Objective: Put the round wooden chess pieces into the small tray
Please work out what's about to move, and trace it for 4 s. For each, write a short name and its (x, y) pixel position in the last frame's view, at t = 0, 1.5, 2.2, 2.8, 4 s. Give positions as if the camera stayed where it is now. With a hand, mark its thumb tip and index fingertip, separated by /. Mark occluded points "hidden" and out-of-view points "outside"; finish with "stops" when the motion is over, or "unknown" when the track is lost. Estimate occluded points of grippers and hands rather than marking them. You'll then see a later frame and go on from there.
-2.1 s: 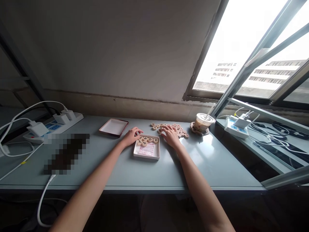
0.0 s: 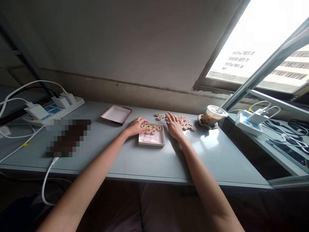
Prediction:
round wooden chess piece: (168, 119) (161, 130) (160, 132) stops
round wooden chess piece: hidden hidden (159, 118) (161, 119) (142, 135)
left hand: (150, 129)/(148, 124) (148, 130)/(148, 124) (144, 124)/(144, 124) stops
right hand: (168, 122)/(165, 115) (159, 129)/(158, 128) (165, 124)/(158, 119) (162, 122)/(161, 119) (175, 127)/(176, 127)

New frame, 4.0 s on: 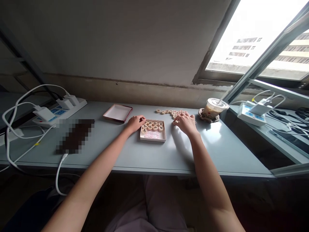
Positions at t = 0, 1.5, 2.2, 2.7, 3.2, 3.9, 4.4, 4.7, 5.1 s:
round wooden chess piece: (175, 120) (152, 131) (149, 131) stops
round wooden chess piece: hidden hidden hidden (173, 119) (168, 122) (165, 123) (154, 130) stops
left hand: (146, 120)/(146, 121) (72, 157)/(74, 145) unknown
right hand: (176, 122)/(177, 121) (153, 130)/(154, 133) (164, 119)/(161, 121) (176, 120)/(173, 120) (167, 122)/(168, 121) (165, 123)/(166, 122) (156, 132)/(155, 131) (156, 134)/(157, 133) (155, 132)/(157, 133)

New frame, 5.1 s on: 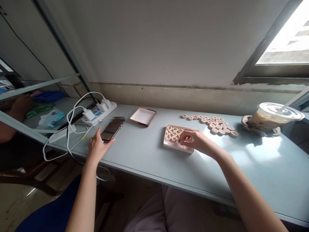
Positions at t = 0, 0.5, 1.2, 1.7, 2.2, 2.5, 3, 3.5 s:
round wooden chess piece: hidden hidden hidden hidden (204, 124) (199, 130) (188, 141) (187, 142)
left hand: (113, 138)/(99, 127) (110, 143)/(99, 133) (107, 135)/(106, 126) (173, 128)/(173, 121) (184, 138)/(182, 123) (183, 139)/(182, 125) (183, 140)/(182, 127) unknown
right hand: (181, 141)/(183, 143) (180, 142)/(183, 143) (183, 141)/(183, 143) (206, 129)/(205, 123) (203, 126)/(201, 122) (199, 128)/(200, 127) (188, 145)/(187, 140) (188, 145)/(187, 141)

